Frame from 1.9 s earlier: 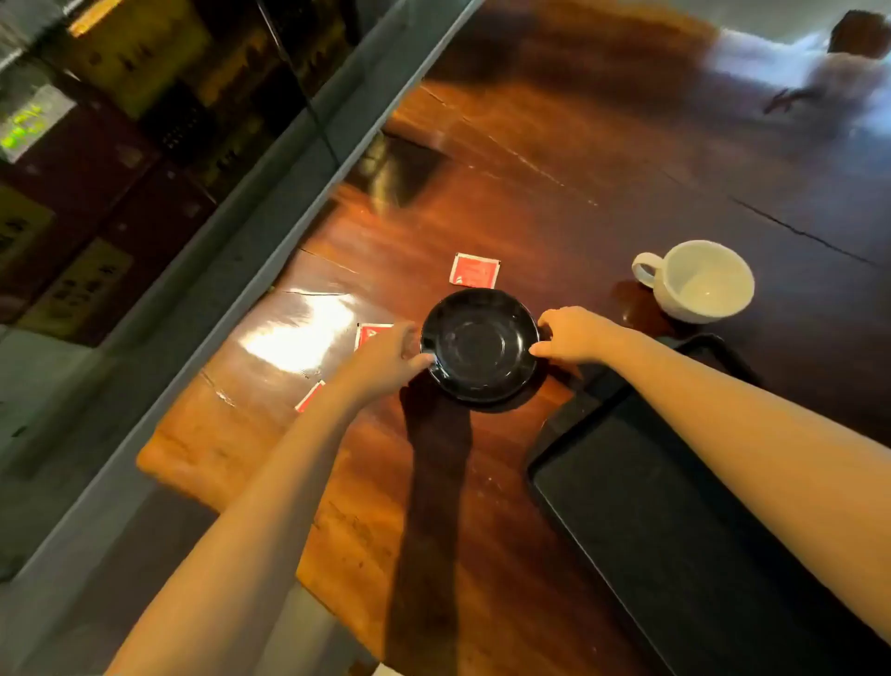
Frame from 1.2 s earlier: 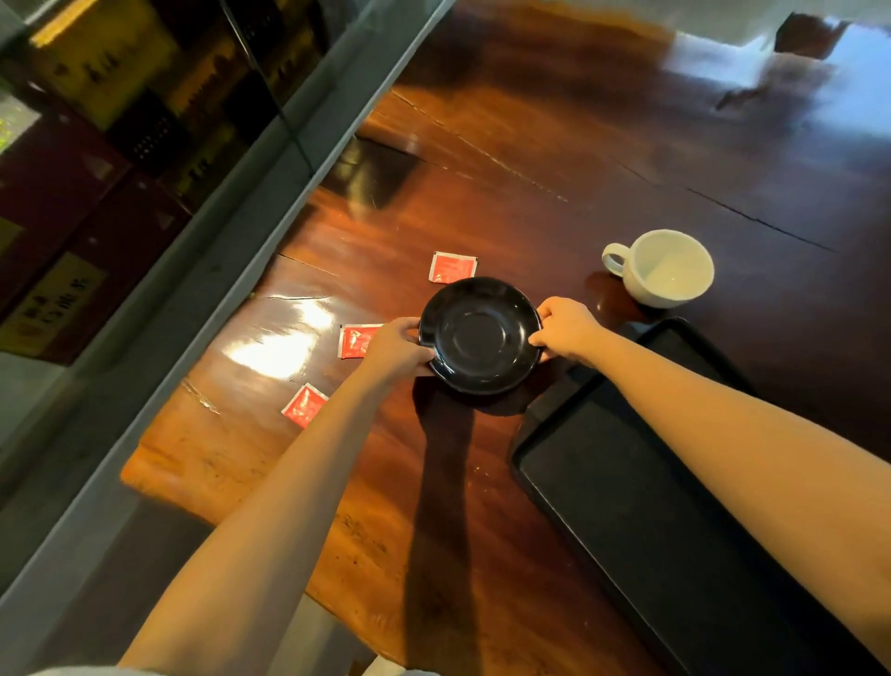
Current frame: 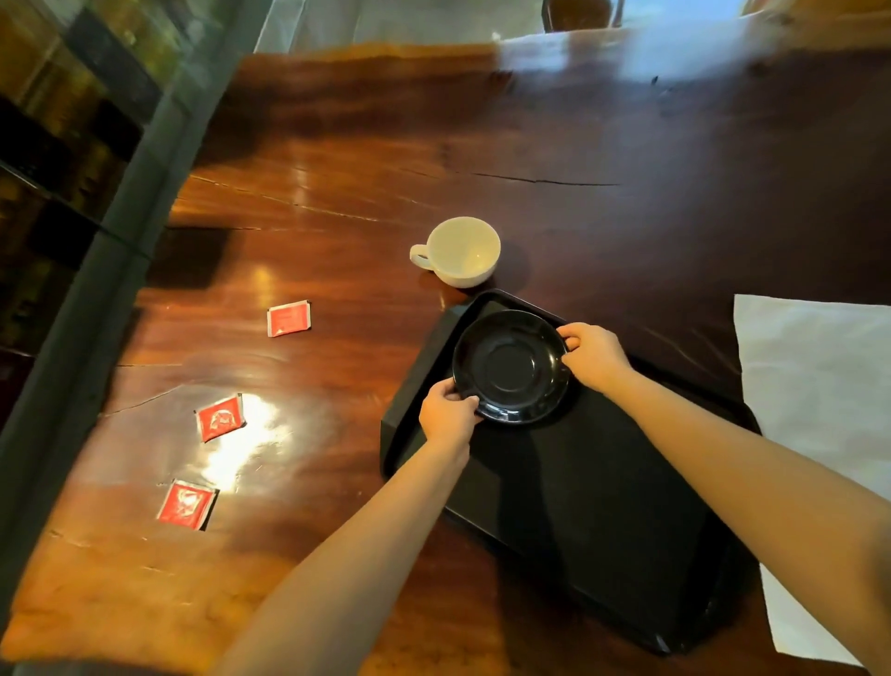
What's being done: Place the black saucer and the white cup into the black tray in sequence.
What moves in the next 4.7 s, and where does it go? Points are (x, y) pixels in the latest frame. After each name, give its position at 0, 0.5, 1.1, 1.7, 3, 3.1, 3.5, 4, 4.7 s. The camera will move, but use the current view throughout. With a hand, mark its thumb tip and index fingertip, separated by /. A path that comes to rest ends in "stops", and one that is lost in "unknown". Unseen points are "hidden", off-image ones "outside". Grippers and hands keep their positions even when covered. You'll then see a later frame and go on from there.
white cup: (462, 251) (462, 251) (462, 251) (465, 247) (528, 323) (524, 336) (518, 356) (517, 360) (517, 364)
left hand: (474, 402)/(463, 379) (463, 395)/(446, 388) (419, 285)/(401, 266) (420, 255)/(426, 244) (468, 330)/(473, 319) (463, 336)/(469, 327) (457, 342)/(472, 336) (462, 331)/(477, 319) (446, 310)/(478, 303)
right hand: (572, 358)/(560, 331) (563, 341)/(560, 315) (486, 293)/(501, 246) (471, 286)/(476, 233) (527, 370)/(551, 299) (523, 383)/(549, 312) (505, 401)/(548, 340) (492, 398)/(553, 354) (534, 409)/(586, 354)

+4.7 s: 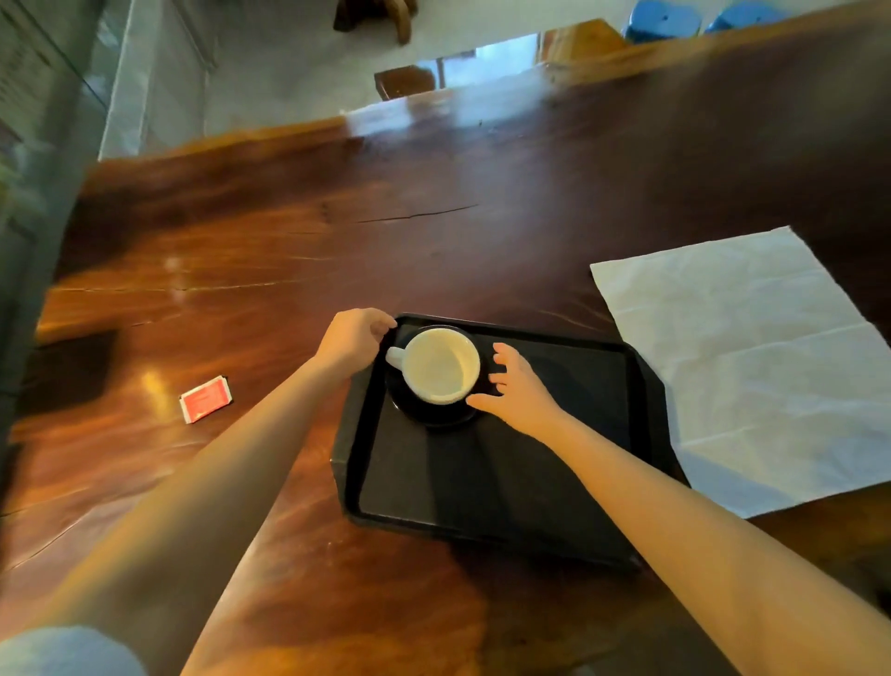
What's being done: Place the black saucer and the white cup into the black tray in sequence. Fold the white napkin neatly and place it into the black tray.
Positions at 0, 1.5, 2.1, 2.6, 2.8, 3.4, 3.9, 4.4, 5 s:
white napkin: (752, 362) (752, 362) (752, 362) (752, 362) (752, 362) (752, 362) (788, 315) (725, 305) (742, 300)
left hand: (364, 339)/(391, 326) (756, 482)/(745, 452) (741, 454)/(740, 454) (719, 521)/(728, 494) (722, 533)/(728, 486) (761, 470)/(747, 463) (762, 323)/(752, 331) (640, 259)/(634, 260) (684, 284)/(657, 265)
right hand: (466, 398)/(494, 340) outside/(840, 413) (865, 462)/(856, 413) (771, 439)/(748, 395) (858, 425)/(834, 382) outside outside (836, 226)/(826, 238) (709, 283)/(693, 262)

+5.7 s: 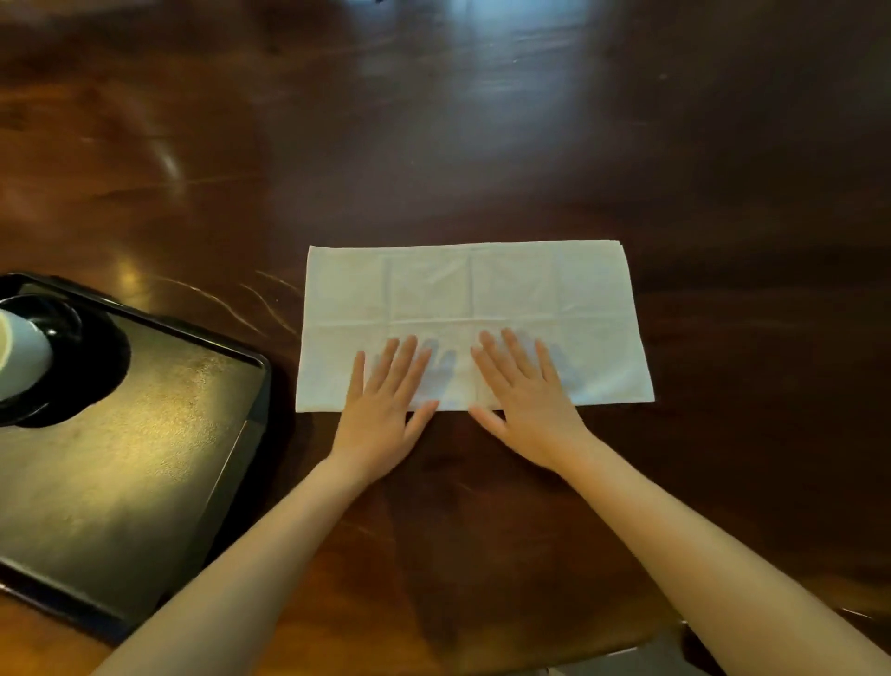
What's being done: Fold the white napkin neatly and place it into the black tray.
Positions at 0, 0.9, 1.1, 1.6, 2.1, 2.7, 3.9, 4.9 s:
white napkin: (472, 325) (482, 343) (485, 326) (479, 320) (485, 321) (485, 321) (508, 345) (465, 351)
left hand: (434, 399)/(426, 348) (315, 385)/(321, 388) (309, 322)/(317, 342) (324, 294)/(317, 307) (395, 309)/(369, 281) (385, 351)/(350, 296) (358, 342)/(353, 340) (352, 352)/(339, 331)
right hand: (474, 404)/(477, 344) (665, 343)/(659, 347) (661, 281)/(652, 283) (626, 266)/(634, 276) (427, 330)/(419, 291) (588, 327)/(595, 267) (667, 312)/(661, 314) (511, 336)/(527, 323)

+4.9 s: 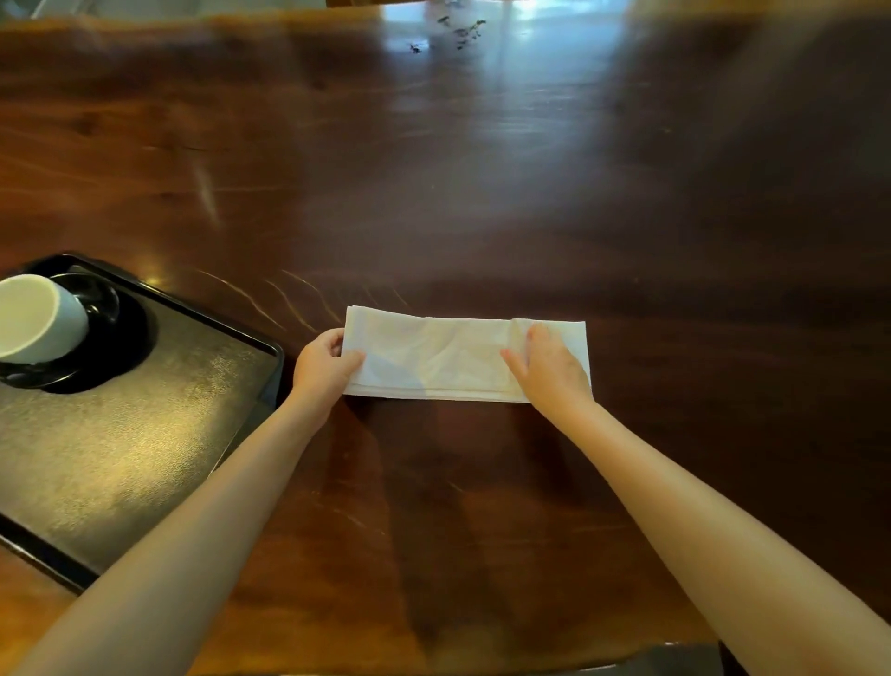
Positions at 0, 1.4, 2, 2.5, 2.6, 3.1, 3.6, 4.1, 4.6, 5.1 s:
white napkin: (466, 358) (508, 367) (496, 389) (497, 386) (496, 386) (495, 377) (492, 338) (489, 332) (495, 334) (491, 342)
left hand: (360, 347)/(350, 329) (506, 386)/(502, 369) (479, 400)/(487, 361) (470, 391)/(485, 360) (465, 389)/(487, 353) (463, 385)/(473, 377) (451, 309)/(463, 313) (455, 302)/(449, 315) (467, 304)/(451, 294) (480, 321)/(481, 291)
right hand: (510, 345)/(527, 336) (530, 375)/(551, 344) (526, 390)/(505, 349) (517, 474)/(504, 402) (531, 475)/(518, 421) (535, 422)/(524, 419) (527, 302)/(522, 311) (525, 308)/(529, 301) (533, 316)/(545, 301) (494, 329)/(507, 289)

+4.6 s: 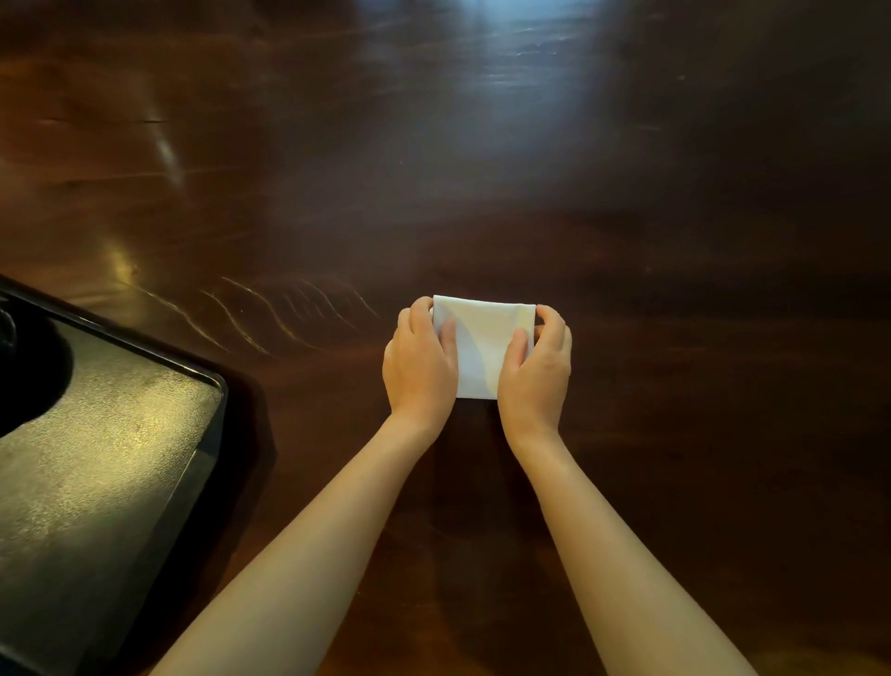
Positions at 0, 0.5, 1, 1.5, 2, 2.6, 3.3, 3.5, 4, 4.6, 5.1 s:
white napkin: (482, 347) (477, 354) (477, 354) (476, 354) (482, 350) (473, 356) (460, 377) (464, 382) (478, 364) (414, 376) (300, 342)
left hand: (446, 314)/(428, 299) (463, 332)/(464, 293) (425, 319)/(408, 277) (436, 347)/(451, 324) (442, 336)/(438, 286) (456, 381)/(453, 322) (445, 368)/(462, 344) (437, 349)/(461, 336) (427, 352)/(447, 337) (326, 363)/(344, 373) (164, 409)/(217, 373)
right hand: (527, 326)/(540, 305) (481, 343)/(495, 291) (488, 362)/(520, 299) (483, 360)/(513, 300) (487, 347)/(513, 291) (492, 363)/(491, 319) (488, 360)/(486, 342) (494, 348)/(490, 339) (556, 295)/(520, 319) (490, 334)/(463, 327) (348, 319)/(349, 337)

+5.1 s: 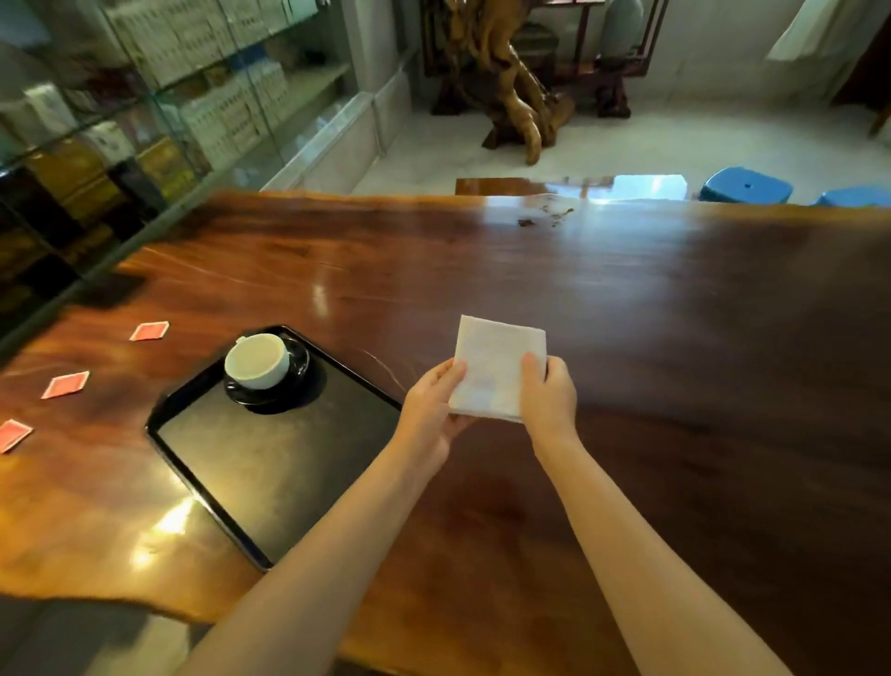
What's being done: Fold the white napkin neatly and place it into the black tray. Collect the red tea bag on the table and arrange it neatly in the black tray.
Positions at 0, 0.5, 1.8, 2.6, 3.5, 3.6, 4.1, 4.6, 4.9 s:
white napkin: (497, 368) (365, 398) (346, 419) (343, 406) stops
red tea bag: (13, 435) (13, 435) (13, 435) (13, 435) (13, 435) (13, 435) (19, 434) outside (15, 383)
left hand: (466, 364)/(478, 361) (326, 390)/(336, 388) (291, 414)/(299, 410) (263, 380)/(275, 380) outside/(1, 393) outside (17, 435)/(10, 422) outside/(3, 404) (16, 383)/(23, 376)
right hand: (534, 350)/(527, 362) (381, 372)/(381, 380) (321, 446)/(369, 400) (305, 387)/(336, 355) (88, 376)/(115, 372) (74, 387)/(100, 378) (64, 391)/(77, 371) (65, 370)/(76, 382) (48, 376)/(67, 371)

